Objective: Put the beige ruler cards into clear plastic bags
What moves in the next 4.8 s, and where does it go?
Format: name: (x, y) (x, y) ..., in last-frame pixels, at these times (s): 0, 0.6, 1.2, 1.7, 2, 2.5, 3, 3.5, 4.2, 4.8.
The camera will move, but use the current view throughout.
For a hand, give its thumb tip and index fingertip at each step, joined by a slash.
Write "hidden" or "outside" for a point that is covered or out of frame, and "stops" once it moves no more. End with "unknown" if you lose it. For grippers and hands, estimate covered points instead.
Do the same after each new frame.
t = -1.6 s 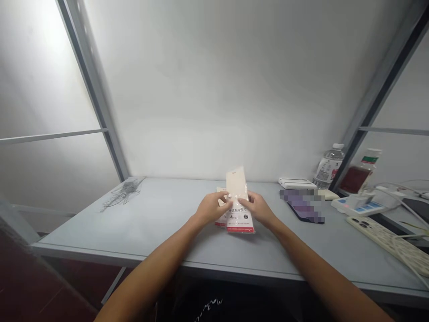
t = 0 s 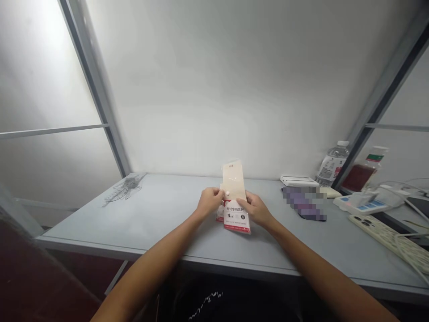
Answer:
beige ruler card with red edge: (235, 198) (238, 194) (237, 195) (207, 189) (189, 198) stops
beige ruler card with red edge: (221, 211) (221, 211) (221, 211) (221, 211) (221, 211) (221, 211) (238, 193) (239, 202) (235, 205) (239, 196)
clear plastic bag with snap: (235, 197) (239, 194) (238, 194) (256, 194) (263, 200) (262, 200) hidden hidden (258, 200) hidden
clear plastic bag with snap: hidden hidden hidden (229, 203) (229, 203) (229, 203) (234, 193) (239, 201) (236, 204) (239, 196)
left hand: (223, 192)/(224, 200) (222, 187)/(220, 181) (228, 189)/(229, 196) (199, 183)/(198, 188) (184, 194)/(181, 193) (221, 199)/(211, 201) (224, 196)/(220, 206) (230, 202)/(229, 202) (226, 201)/(225, 206) (224, 191)/(228, 195)
right hand: (237, 199)/(234, 200) (245, 189)/(240, 185) (243, 189)/(239, 185) (259, 185)/(257, 185) (264, 191)/(266, 191) (258, 186)/(254, 186) (243, 189)/(248, 202) (238, 203)/(237, 208) (237, 208)/(240, 214) (238, 194)/(234, 198)

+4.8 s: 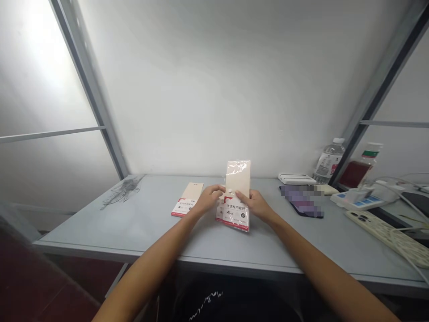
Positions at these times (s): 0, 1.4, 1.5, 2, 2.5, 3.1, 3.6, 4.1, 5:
beige ruler card with red edge: (237, 195) (190, 197) stops
beige ruler card with red edge: (220, 207) (220, 207) (220, 207) (220, 207) (238, 191) (238, 197) (238, 202) (233, 198) (237, 191)
clear plastic bag with snap: (237, 195) (265, 200) (264, 201) (267, 200) (267, 200) (267, 200) (267, 200) (267, 200) hidden
clear plastic bag with snap: hidden (228, 203) (228, 203) (228, 203) (233, 192) (233, 199) (234, 203) (230, 199) (233, 192)
left hand: (222, 191)/(226, 194) (185, 194)/(184, 194) (183, 197)/(182, 195) (223, 205)/(218, 205) (223, 194)/(225, 196) (227, 199)/(229, 204) (228, 202)/(226, 208) (222, 194)/(221, 204) (226, 188)/(227, 194)
right hand: (236, 193)/(233, 197) (262, 194)/(268, 197) (262, 196)/(270, 196) (264, 182)/(263, 185) (238, 191)/(241, 200) (237, 199)/(239, 206) (238, 202)/(239, 209) (234, 201)/(237, 209) (235, 191)/(233, 189)

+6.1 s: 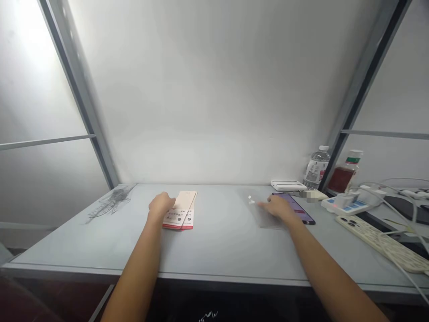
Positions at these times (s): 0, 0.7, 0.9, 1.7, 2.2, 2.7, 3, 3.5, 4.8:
beige ruler card with red edge: (180, 209) (183, 210) (182, 211) (179, 212) (178, 211) (178, 211) (177, 211) (179, 212) (184, 199)
clear plastic bag with snap: (263, 208) (259, 209) (259, 209) (258, 209) (258, 209) (258, 209) (258, 209) (258, 209) (258, 199)
left hand: (173, 203)/(170, 204) (186, 195)/(185, 202) (184, 195)/(183, 202) (177, 195)/(172, 200) (176, 191)/(175, 200) (175, 192)/(174, 199) (173, 188)/(175, 196) (175, 198)/(169, 200) (182, 188)/(180, 191)
right hand: (260, 202)/(267, 203) (253, 203)/(254, 202) (255, 202)/(254, 202) (259, 200)/(264, 201) (258, 200)/(262, 199) (259, 200)/(264, 200) (261, 197)/(264, 196) (259, 200)/(265, 201) (260, 194)/(266, 200)

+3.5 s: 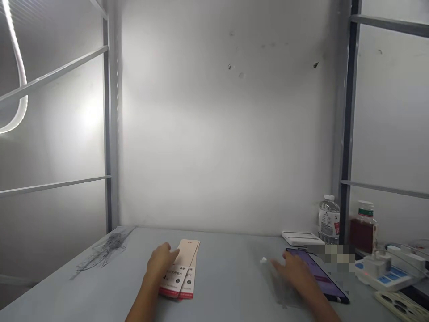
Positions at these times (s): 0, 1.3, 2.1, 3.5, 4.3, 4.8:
beige ruler card with red edge: (180, 267) (187, 251) (225, 273) (229, 272) (221, 263) (224, 258)
clear plastic bag with snap: (275, 272) (273, 257) (253, 258) (253, 270) (254, 251) (247, 263)
left hand: (177, 249)/(171, 249) (187, 237)/(184, 240) (219, 252)/(220, 240) (223, 253)/(223, 243) (215, 246)/(217, 242) (215, 244)/(218, 238)
right hand: (274, 259)/(282, 260) (274, 250)/(282, 260) (254, 252)/(260, 259) (253, 252)/(263, 260) (263, 256)/(247, 233) (252, 266)/(236, 248)

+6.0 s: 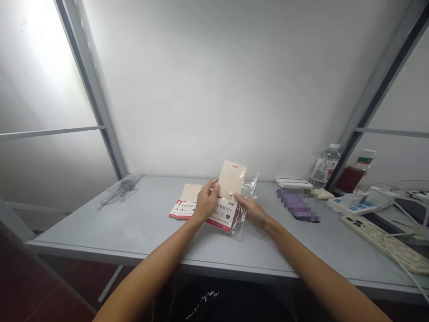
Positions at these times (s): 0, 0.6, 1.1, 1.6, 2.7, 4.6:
beige ruler card with red edge: (227, 197) (232, 203) (233, 207) (234, 208) (235, 201) (223, 202)
clear plastic bag with snap: (240, 201) (236, 205) (234, 207) (235, 208) (235, 200) (223, 202)
left hand: (219, 186)/(221, 180) (227, 196)/(222, 201) (227, 194)/(229, 202) (227, 197)/(225, 204) (227, 194)/(228, 201) unknown
right hand: (234, 195)/(226, 200) (236, 197)/(231, 203) (235, 199)/(229, 201) (235, 198)/(230, 201) (236, 198)/(229, 202) (255, 204)/(267, 201)

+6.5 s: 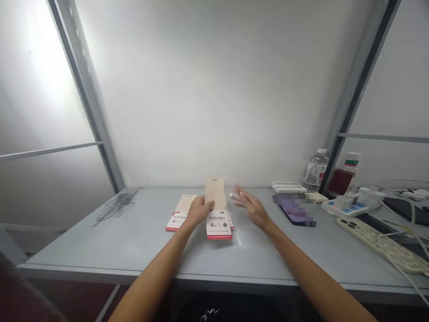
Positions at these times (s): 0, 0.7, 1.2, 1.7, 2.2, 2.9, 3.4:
beige ruler card with red edge: (217, 208) (217, 208) (216, 207) (216, 206) (215, 204) (215, 201) (208, 195)
clear plastic bag with snap: (239, 211) (241, 195) (238, 204) (236, 206) (235, 205) (235, 202) (233, 200)
left hand: (214, 202)/(214, 205) (216, 200)/(216, 204) (216, 200)/(214, 196) (215, 198)/(213, 194) (214, 198)/(212, 193) (213, 197)/(212, 190) (206, 192)/(202, 183)
right hand: (242, 194)/(236, 184) (249, 188)/(238, 184) (238, 199)/(230, 192) (233, 204)/(225, 199) (232, 204)/(224, 199) (232, 206)/(223, 207) (233, 205)/(223, 200)

